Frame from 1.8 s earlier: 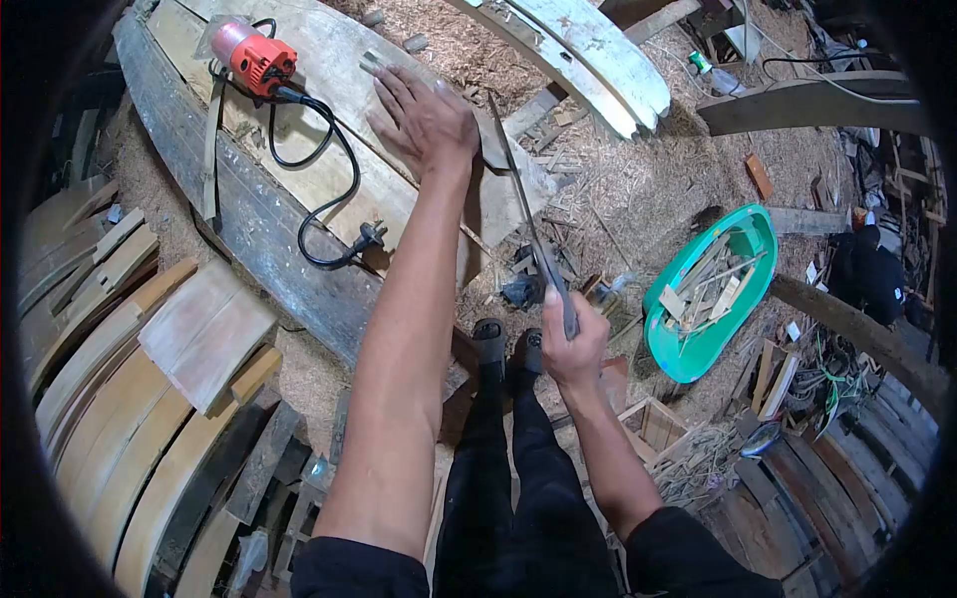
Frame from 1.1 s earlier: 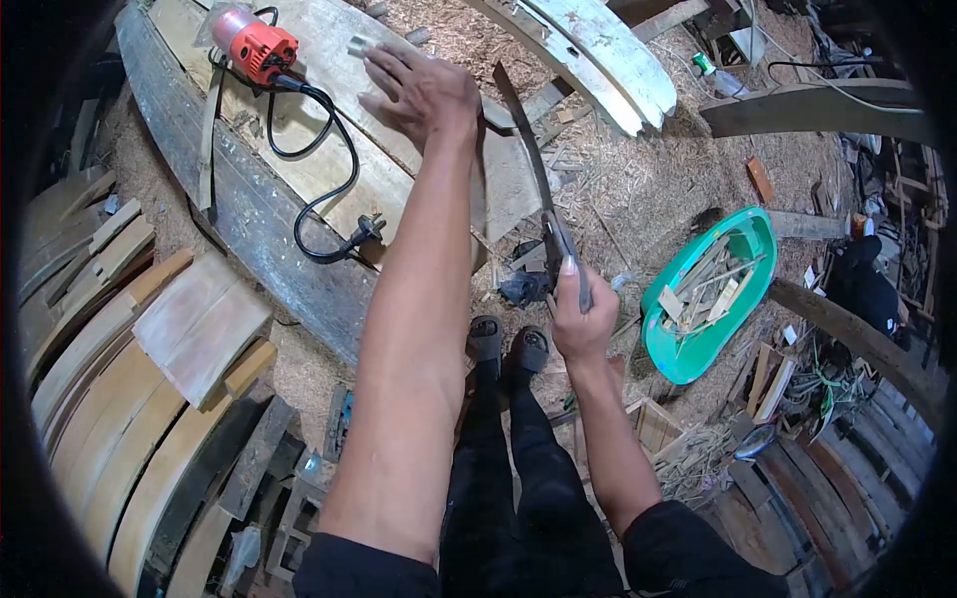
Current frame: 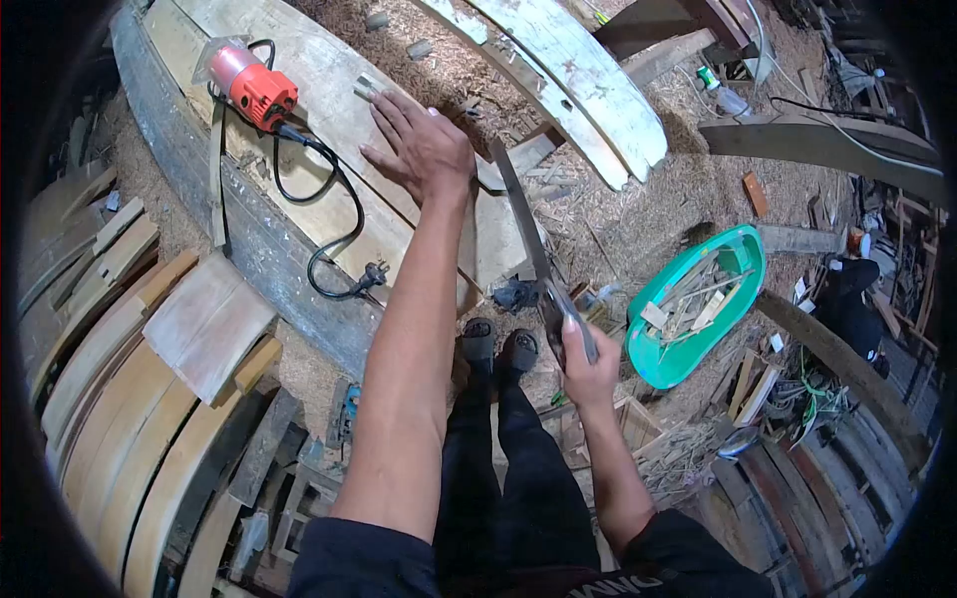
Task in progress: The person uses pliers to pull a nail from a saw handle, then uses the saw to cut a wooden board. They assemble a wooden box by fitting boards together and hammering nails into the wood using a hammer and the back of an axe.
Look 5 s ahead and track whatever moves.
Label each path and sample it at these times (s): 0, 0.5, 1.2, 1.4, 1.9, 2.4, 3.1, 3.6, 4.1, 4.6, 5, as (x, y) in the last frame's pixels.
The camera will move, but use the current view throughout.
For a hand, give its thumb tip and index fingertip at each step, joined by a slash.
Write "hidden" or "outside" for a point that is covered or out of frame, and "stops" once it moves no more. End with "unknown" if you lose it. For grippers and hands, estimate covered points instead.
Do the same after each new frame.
hand saw with dark handle: (541, 266) (532, 242) (540, 264) (527, 239) (559, 251) (572, 271) hidden hidden outside outside outside
pale narrow wooden slat: (428, 138) (430, 137) (429, 138) (431, 139) (435, 139) (423, 225) outside outside outside outside outside
left hand: (435, 111)/(386, 91) (436, 113)/(388, 92) (431, 105)/(383, 86) (438, 113)/(391, 91) (445, 113)/(389, 91) (403, 203)/(351, 165) unknown
right hand: (567, 322)/(561, 342) (559, 286)/(559, 314) (572, 312)/(568, 342) (553, 283)/(557, 314) (594, 291)/(588, 325) (547, 343)/(551, 338) unknown

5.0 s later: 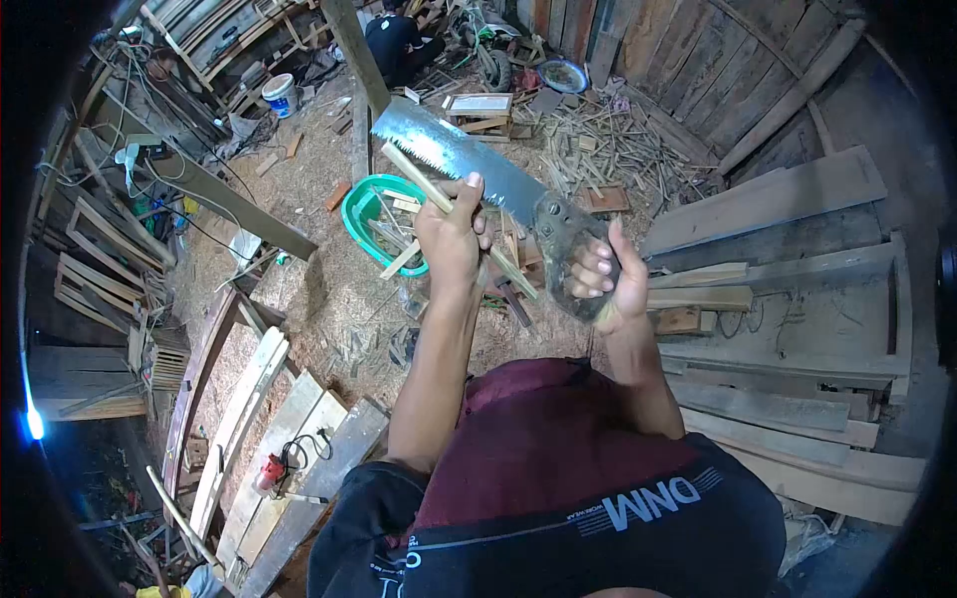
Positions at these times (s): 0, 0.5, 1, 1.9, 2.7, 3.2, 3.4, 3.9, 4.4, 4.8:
hand saw with dark handle: (501, 187) (509, 165) (538, 189) (575, 165) (605, 180) (595, 202) (591, 203) (569, 205) (576, 213) (584, 216)
pale narrow wooden slat: (459, 218) (520, 199) (524, 191) (545, 189) (566, 204) (552, 189) (549, 189) (525, 190) (534, 199) (549, 203)
left hand: (472, 171)/(472, 186) (481, 161)/(538, 134) (514, 139)/(531, 171) (575, 154)/(564, 199) (610, 178)/(580, 220) (590, 173)/(575, 213) (586, 174)/(572, 214) (553, 167)/(551, 207) (564, 176)/(561, 213) (573, 204)/(578, 221)
right hand: (622, 219)/(610, 254) (621, 210)/(620, 243) (596, 231)/(585, 237) (610, 255)/(610, 222) (618, 278)/(615, 245) (617, 271)/(617, 257) (611, 275)/(615, 258) (610, 268)/(602, 250) (611, 270)/(608, 259) (611, 269)/(610, 258)

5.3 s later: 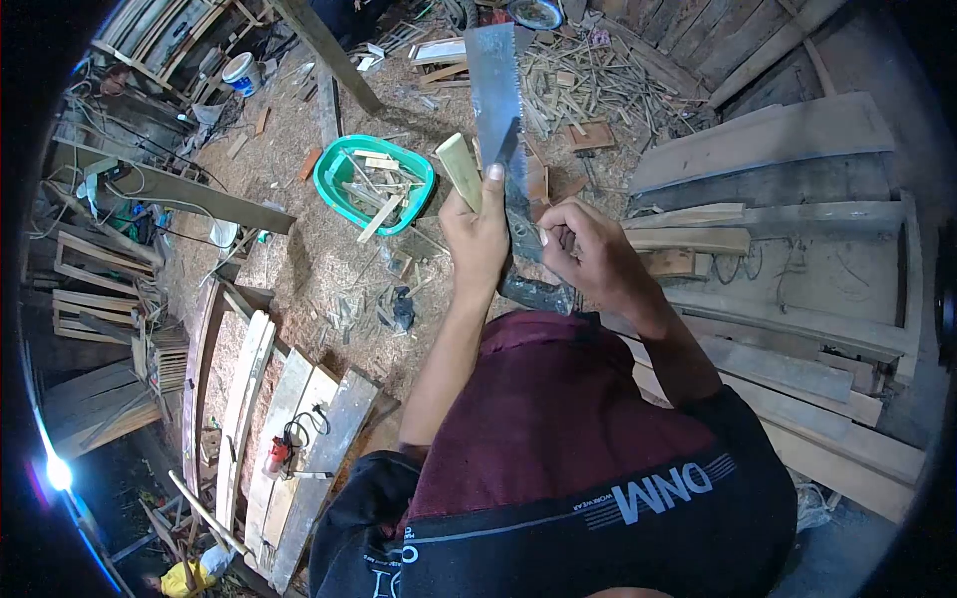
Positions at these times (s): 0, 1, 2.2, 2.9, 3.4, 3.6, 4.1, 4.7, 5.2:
hand saw with dark handle: (508, 172) (421, 167) (263, 169) (315, 126) (296, 151) (328, 142) (410, 173) (468, 235) (462, 227)
pale narrow wooden slat: (467, 179) (384, 182) (222, 163) (235, 178) (275, 222) (280, 226) (380, 260) (447, 274) (446, 228)
left hand: (494, 169)/(503, 183) (401, 166)/(415, 161) (235, 136)/(247, 148) (235, 157)/(267, 159) (301, 210)/(294, 197) (300, 209)/(302, 192) (357, 237)/(371, 242) (436, 263)/(440, 264) (429, 224)/(432, 227)
right hand: (545, 242)/(550, 223) (494, 230)/(500, 204) (319, 208)/(326, 205) (357, 171)/(336, 184) (330, 176)/(311, 188) (361, 180)/(334, 202) (440, 202)/(430, 212) (483, 252)/(490, 247) (471, 225)/(477, 221)

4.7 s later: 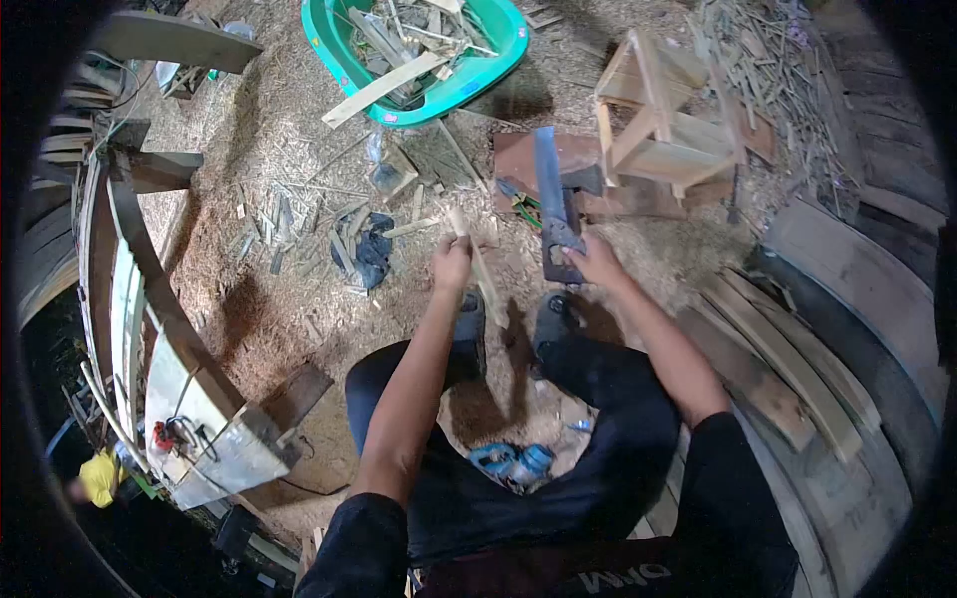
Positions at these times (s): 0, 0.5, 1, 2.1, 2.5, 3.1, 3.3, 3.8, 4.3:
hand saw with dark handle: (553, 206) (539, 171) (546, 189) (524, 162) stops
pale narrow wooden slat: (477, 265) (508, 158) (652, 179) (696, 143) (688, 137) (681, 193) (683, 208) (690, 213) (727, 216)
small wooden box frame: (665, 117) (665, 117) (665, 117) (665, 127) (661, 122) (664, 159) (670, 169) stops
axe with dark wooden handle: (576, 202) (576, 202) (576, 202) (577, 217) (576, 219) (545, 215) (551, 225) (544, 223) (586, 280)
left hand: (464, 235)/(470, 235) (479, 137)/(481, 144) (603, 183)/(604, 177) (592, 241)/(599, 217) (567, 266)/(590, 240) (526, 234)/(553, 233) (533, 250)/(557, 234) (542, 227)/(531, 202) (670, 170)/(650, 153)
right hand: (565, 252)/(580, 246) (557, 174)/(569, 172) (676, 169)/(669, 165) (690, 145)/(696, 132) (684, 138)/(689, 114) (673, 201)/(681, 176) (675, 217)/(684, 194) (659, 212)/(672, 191) (761, 168)/(737, 157)

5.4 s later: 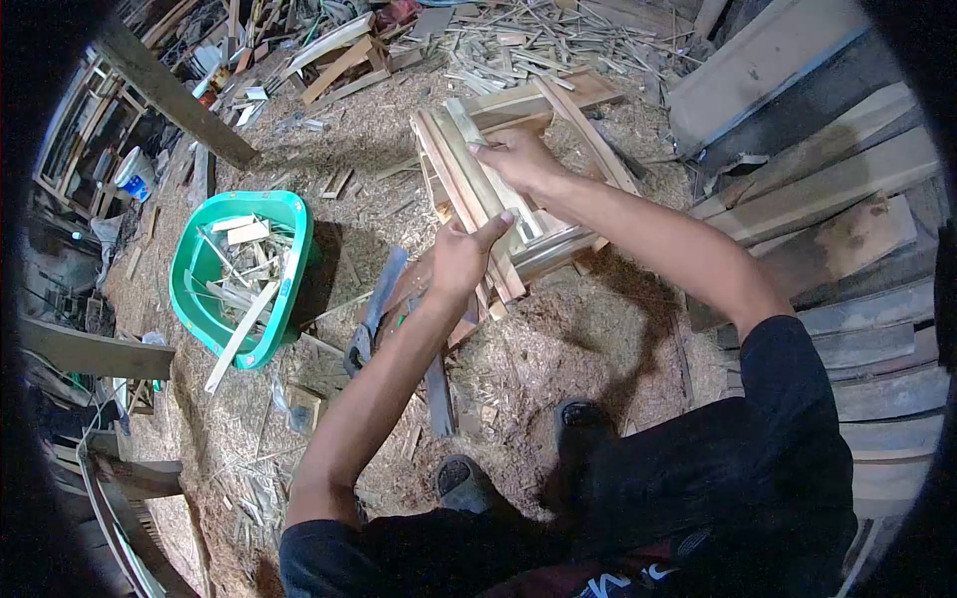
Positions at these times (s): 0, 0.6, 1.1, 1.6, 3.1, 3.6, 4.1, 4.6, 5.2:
pale narrow wooden slat: (495, 169) (497, 171) (512, 148) (495, 170) (476, 163) (474, 161) (475, 159) (473, 160) (447, 165)
small wooden box frame: (523, 194) (524, 193) (524, 191) (524, 190) (514, 195) (511, 194) (513, 193) (513, 193) (515, 170)
left hand: (506, 218)/(500, 209) (511, 219)/(505, 211) (506, 219)/(502, 211) (504, 214)/(500, 206) (485, 199)/(483, 197) (484, 197)/(484, 193) (482, 189)/(480, 188) (437, 173)/(452, 186) (338, 298)/(341, 297)
right hand: (468, 148)/(470, 156) (476, 150)/(473, 156) (495, 122)/(493, 138) (481, 153)/(478, 154) (459, 149)/(459, 153) (460, 149)/(457, 152) (462, 151)/(457, 147) (466, 146)/(463, 140) (368, 316)/(361, 304)

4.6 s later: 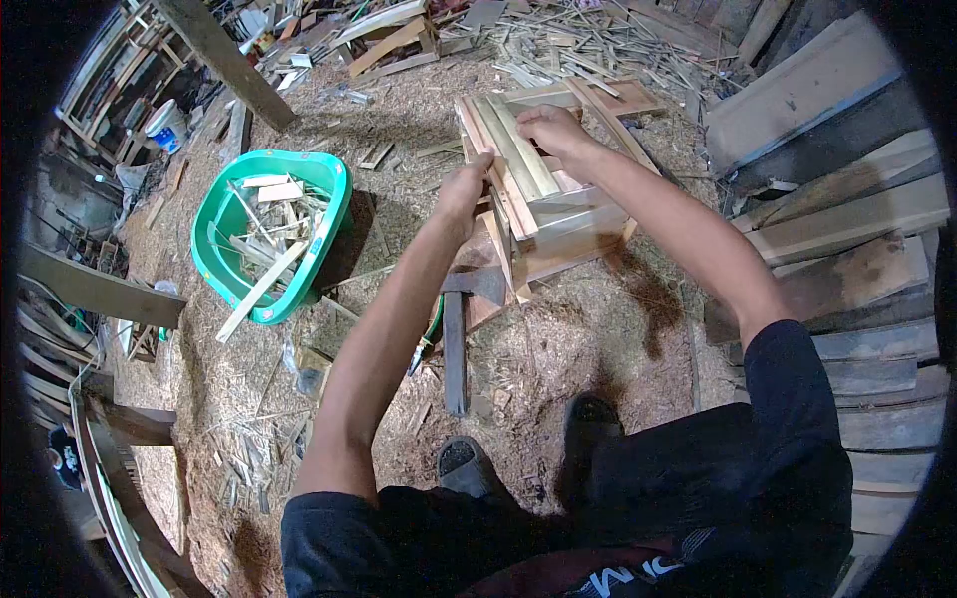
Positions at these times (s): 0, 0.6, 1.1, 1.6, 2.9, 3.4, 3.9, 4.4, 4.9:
small wooden box frame: (553, 185) (558, 164) stops
left hand: (491, 150)/(501, 166) (375, 257)/(377, 258) (314, 390)/(315, 388) (319, 401)/(305, 389) (318, 395)/(302, 387) (291, 372)/(286, 375) (330, 314)/(324, 306) (416, 328)/(416, 322) (378, 320)/(379, 316)
right hand: (520, 130)/(516, 124) (412, 273)/(406, 259) (331, 372)/(333, 367) (311, 374)/(306, 374) (306, 373)/(302, 368) (289, 365)/(289, 362) (341, 292)/(353, 302) (438, 303)/(468, 285) (430, 316)/(459, 275)

